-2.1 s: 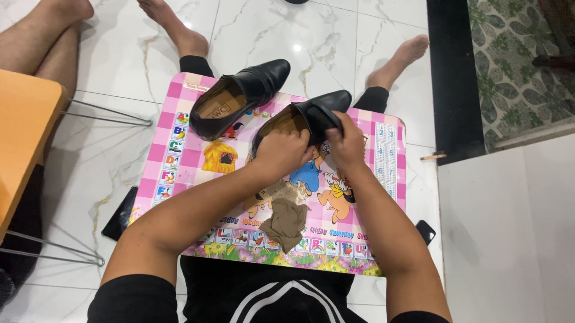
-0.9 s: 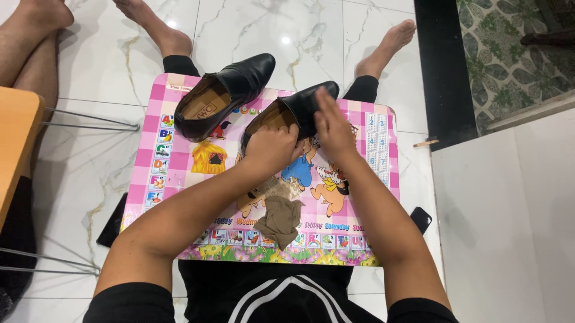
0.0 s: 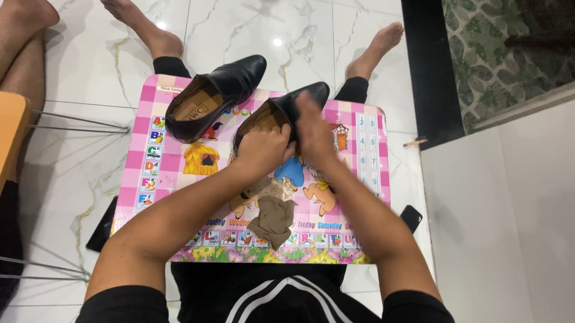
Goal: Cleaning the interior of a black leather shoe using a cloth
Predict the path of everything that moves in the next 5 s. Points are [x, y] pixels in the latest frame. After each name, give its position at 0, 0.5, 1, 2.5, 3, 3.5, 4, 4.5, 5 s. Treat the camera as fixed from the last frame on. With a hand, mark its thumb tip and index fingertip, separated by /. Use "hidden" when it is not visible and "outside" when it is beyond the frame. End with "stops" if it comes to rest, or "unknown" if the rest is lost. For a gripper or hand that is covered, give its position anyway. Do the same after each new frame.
right hand: [301, 121]/[298, 98] [303, 124]/[297, 99] [315, 108]/[315, 87] [306, 117]/[304, 94] [304, 122]/[299, 100] [315, 113]/[315, 92] [299, 126]/[297, 103] [307, 119]/[305, 97] [313, 113]/[311, 93]

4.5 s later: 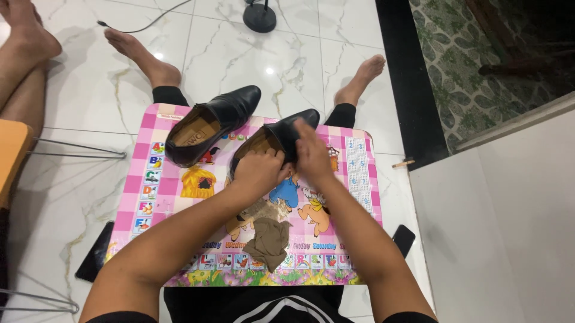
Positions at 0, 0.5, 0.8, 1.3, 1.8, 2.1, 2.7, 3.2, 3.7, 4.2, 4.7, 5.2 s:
right hand: [300, 141]/[297, 121] [305, 136]/[303, 117] [305, 134]/[303, 116] [298, 139]/[296, 120] [291, 148]/[287, 128] [290, 148]/[287, 128] [308, 134]/[305, 117] [291, 148]/[288, 128] [307, 134]/[304, 115] stops

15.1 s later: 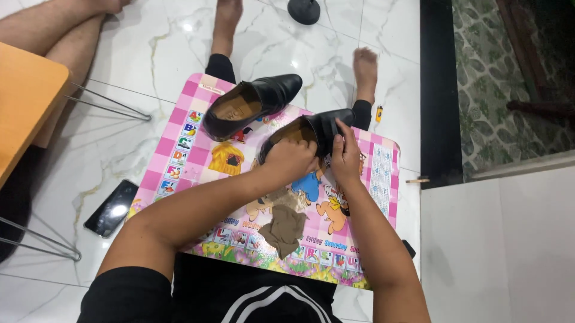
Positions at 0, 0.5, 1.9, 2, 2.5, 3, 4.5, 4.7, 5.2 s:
right hand: [338, 138]/[336, 121] [338, 137]/[335, 120] [338, 138]/[336, 122] [338, 138]/[336, 122] [337, 138]/[336, 122] [336, 139]/[336, 122] [326, 143]/[328, 124] [340, 136]/[345, 119] [340, 137]/[345, 120]

